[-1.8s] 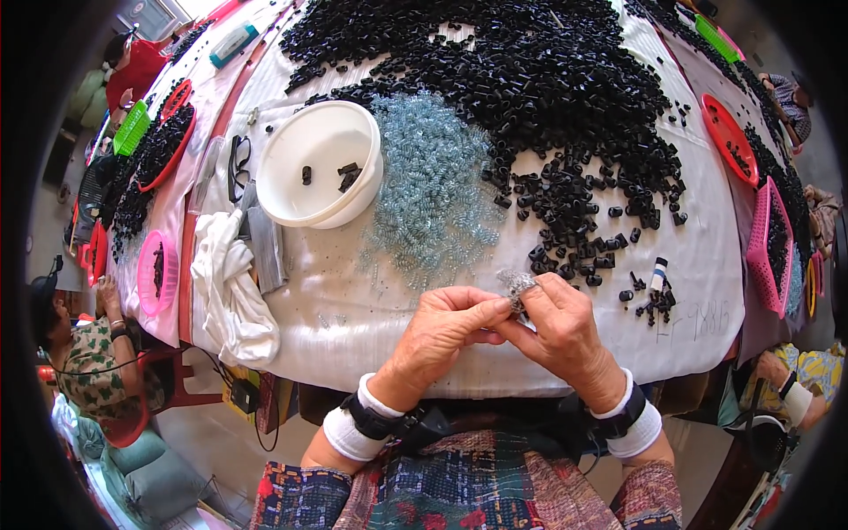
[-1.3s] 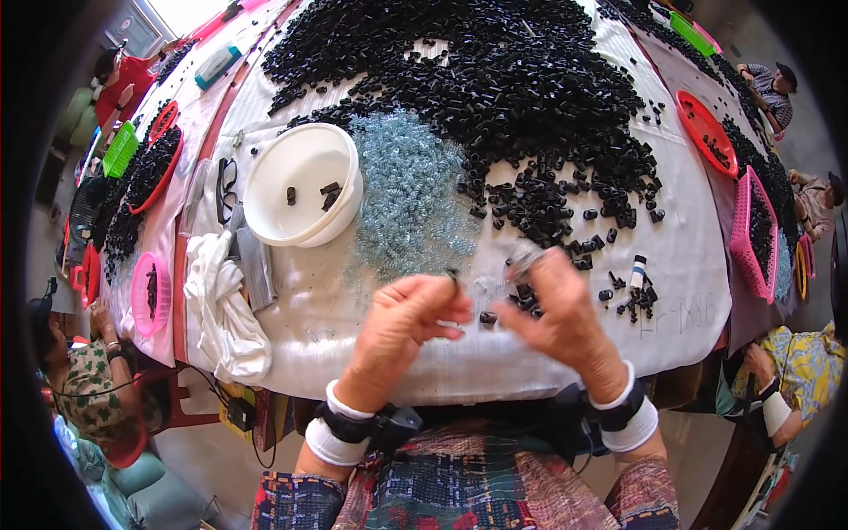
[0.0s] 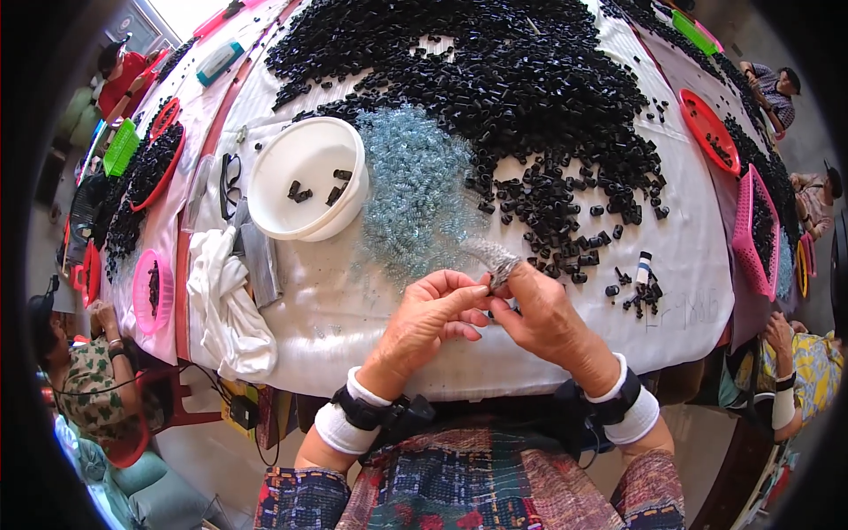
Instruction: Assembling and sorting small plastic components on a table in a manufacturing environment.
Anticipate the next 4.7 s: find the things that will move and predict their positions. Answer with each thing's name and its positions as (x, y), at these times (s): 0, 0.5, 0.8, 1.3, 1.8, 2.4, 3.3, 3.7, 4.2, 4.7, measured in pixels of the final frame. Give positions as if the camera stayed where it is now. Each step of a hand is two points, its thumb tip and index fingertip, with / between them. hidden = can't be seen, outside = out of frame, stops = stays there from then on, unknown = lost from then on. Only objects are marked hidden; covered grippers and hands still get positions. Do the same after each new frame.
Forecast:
black plastic socket housing: (486, 290) (473, 293) (473, 297) (496, 309) (496, 310) (460, 299) (472, 312) (482, 317) (496, 314) (495, 314)
left hand: (476, 287)/(477, 286) (470, 297)/(469, 288) (475, 306)/(475, 291) (503, 319)/(501, 308) (500, 319)/(498, 302) (459, 311)/(460, 298) (468, 321)/(471, 308) (476, 328)/(479, 313) (492, 328)/(494, 309) unknown
right hand: (498, 302)/(491, 275) (512, 291)/(504, 279) (524, 284)/(517, 261) (513, 301)/(527, 264) (514, 308)/(521, 278) (559, 283)/(561, 250) (512, 316)/(508, 301) (518, 312)/(510, 292) (526, 313)/(529, 285) (523, 308)/(528, 280)

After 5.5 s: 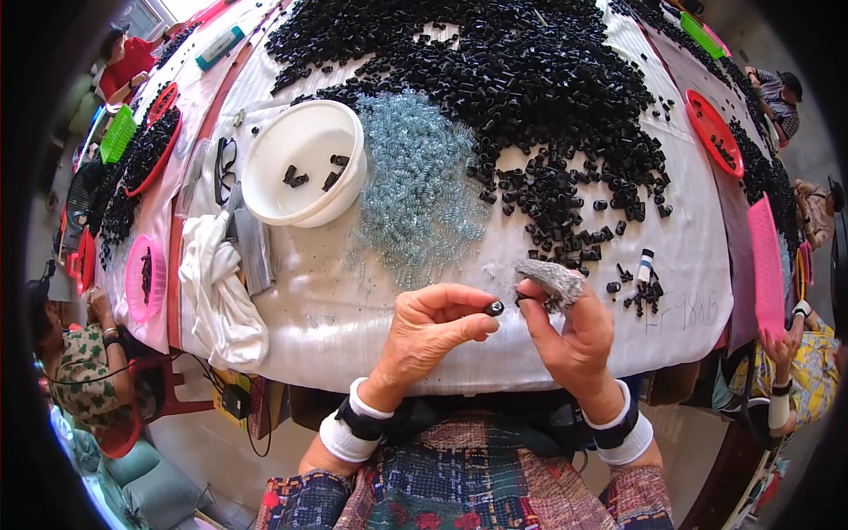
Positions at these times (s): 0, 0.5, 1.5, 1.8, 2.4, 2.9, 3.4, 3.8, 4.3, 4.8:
black plastic socket housing: (494, 307) (494, 305) (487, 302) (498, 310) (500, 307) (502, 308) (503, 306) (472, 293) (448, 264) (491, 294)
small black plastic insert: (521, 298) (518, 297) hidden hidden hidden hidden hidden hidden hidden (533, 279)
left hand: (488, 323)/(490, 300) (485, 317)/(488, 300) (482, 312)/(485, 295) (488, 319)/(492, 302) (494, 320)/(494, 299) (498, 319)/(498, 295) (499, 321)/(499, 300) (468, 304)/(468, 289) (447, 280)/(446, 266) (484, 306)/(485, 291)
right hand: (525, 301)/(531, 281) (527, 303)/(526, 281) (551, 289)/(553, 266) (511, 300)/(512, 277) (518, 306)/(527, 285) (515, 308)/(526, 288) (536, 305)/(534, 288) (533, 305)/(534, 293) (521, 304)/(515, 290) (534, 288)/(547, 254)

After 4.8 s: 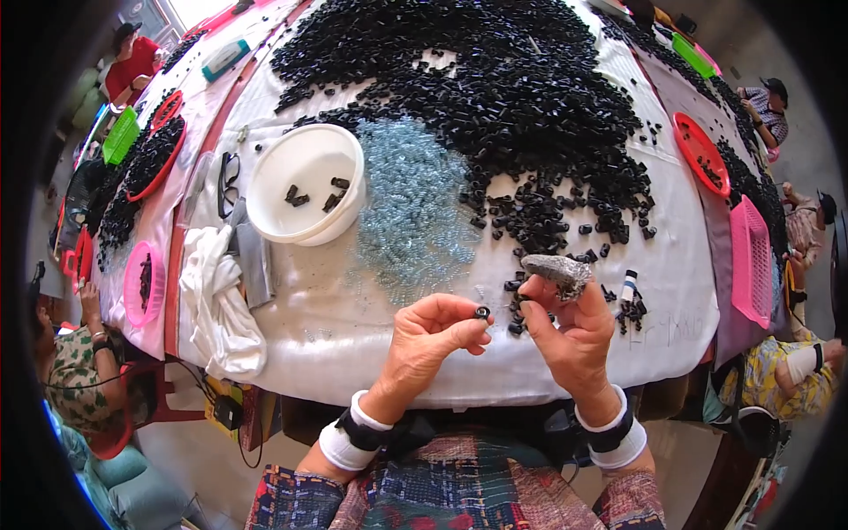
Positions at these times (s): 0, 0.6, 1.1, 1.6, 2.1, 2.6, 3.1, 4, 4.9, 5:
black plastic socket housing: (482, 313) (496, 327) (495, 325) (518, 315) (519, 320) (519, 326) (520, 332) hidden (524, 339) (522, 340)
small black plastic insert: (522, 299) (505, 318) (500, 319) hidden hidden hidden hidden hidden hidden hidden
left hand: (476, 324)/(477, 310) (494, 338)/(495, 322) (494, 333)/(496, 324) (517, 319)/(521, 322) (558, 319)/(557, 323) (546, 316)/(556, 323) (515, 325)/(524, 323) (525, 328)/(530, 339) (517, 333)/(519, 337) (514, 333)/(517, 337)
right hand: (522, 308)/(535, 276) (509, 321)/(523, 294) (509, 321)/(513, 297) (531, 312)/(530, 292) (580, 317)/(575, 286) (550, 346)/(556, 296) (509, 351)/(525, 315) (518, 343)/(524, 313) (509, 346)/(533, 339) (509, 346)/(534, 339)

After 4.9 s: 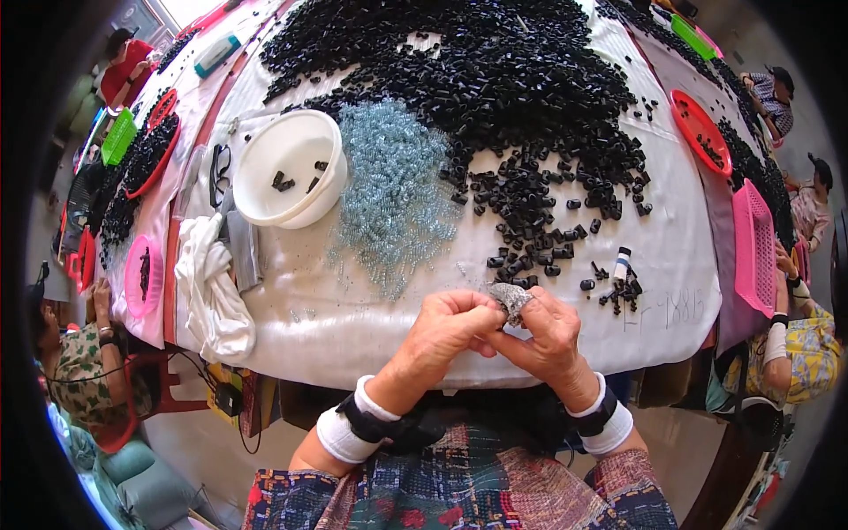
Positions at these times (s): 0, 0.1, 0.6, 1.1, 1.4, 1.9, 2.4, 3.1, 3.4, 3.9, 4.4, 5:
black plastic socket housing: (504, 318) (500, 319) (502, 334) (515, 343) (507, 337) (502, 328) (494, 325) (422, 279) (413, 285) (425, 290) (423, 285) (458, 301)
left hand: (495, 311)/(498, 316) (491, 312)/(497, 316) (489, 327)/(497, 330) (504, 343)/(510, 338) (499, 334)/(505, 333) (491, 326)/(500, 328) (482, 323)/(494, 318) (411, 274)/(422, 271) (398, 282)/(409, 276) (413, 292)/(423, 285) (409, 286)/(422, 279) (445, 304)/(456, 293)
right hand: (488, 326)/(512, 318) (489, 326)/(513, 317) (484, 340)/(508, 318) (493, 347)/(517, 324) (487, 343)/(512, 322) (515, 334)/(507, 308) (524, 313)/(504, 306) (495, 313)/(500, 296) (475, 321)/(471, 307) (475, 311)/(471, 292) (458, 305)/(465, 291) (487, 300)/(496, 257)

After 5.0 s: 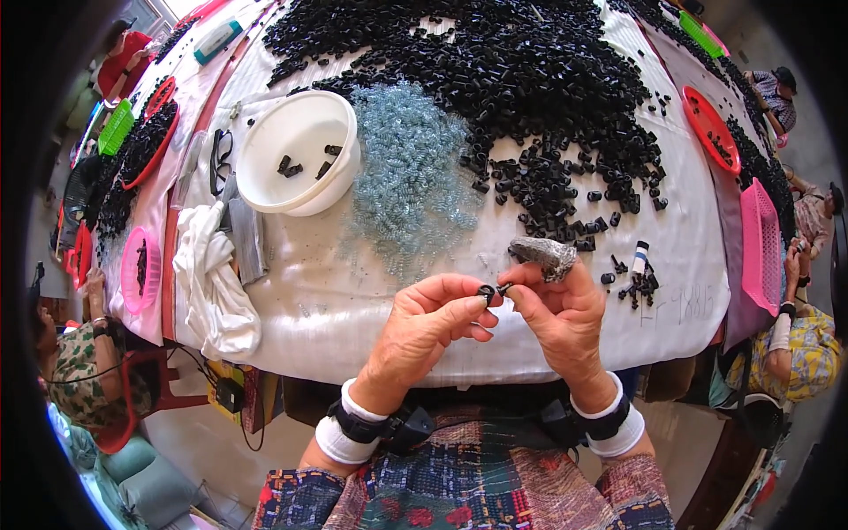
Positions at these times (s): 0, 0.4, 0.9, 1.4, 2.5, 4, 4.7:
black plastic socket housing: (485, 294) (492, 289) (493, 297) (501, 304) (508, 301) stops
left hand: (471, 297)/(482, 285) (482, 298)/(492, 284) (482, 300)/(493, 288) (490, 309)/(500, 297) (502, 310)/(507, 295) (499, 294)/(503, 293) (492, 290)/(502, 291)
right hand: (515, 293)/(526, 249) (517, 297)/(524, 273) (509, 301)/(517, 262) (519, 308)/(523, 274) (524, 299)/(531, 270) (517, 300)/(518, 279) (492, 320)/(502, 273)

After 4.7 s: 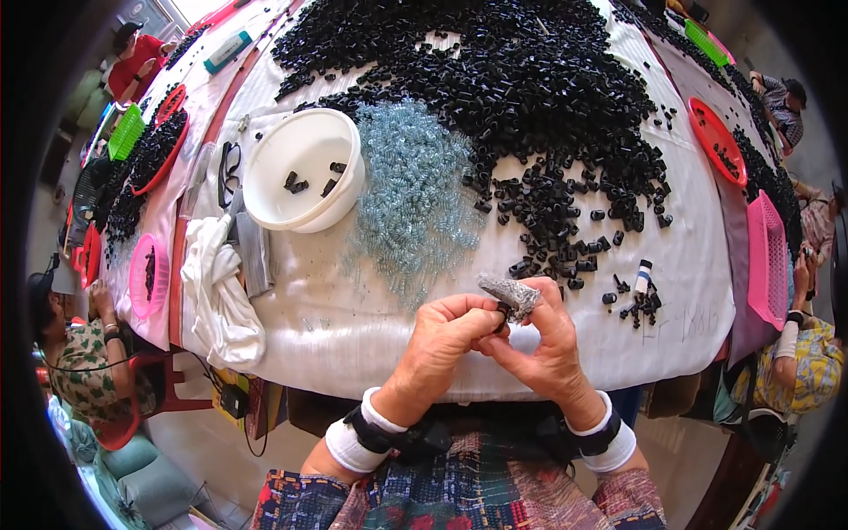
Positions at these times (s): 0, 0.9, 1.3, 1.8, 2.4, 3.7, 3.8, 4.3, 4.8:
right hand: (491, 339)/(502, 293) (492, 337)/(508, 308) (494, 336)/(508, 306) (533, 304)/(523, 314) (535, 305)/(514, 304) (517, 300)/(500, 310) (518, 301)/(496, 318) (499, 340)/(515, 281) (486, 338)/(501, 293)

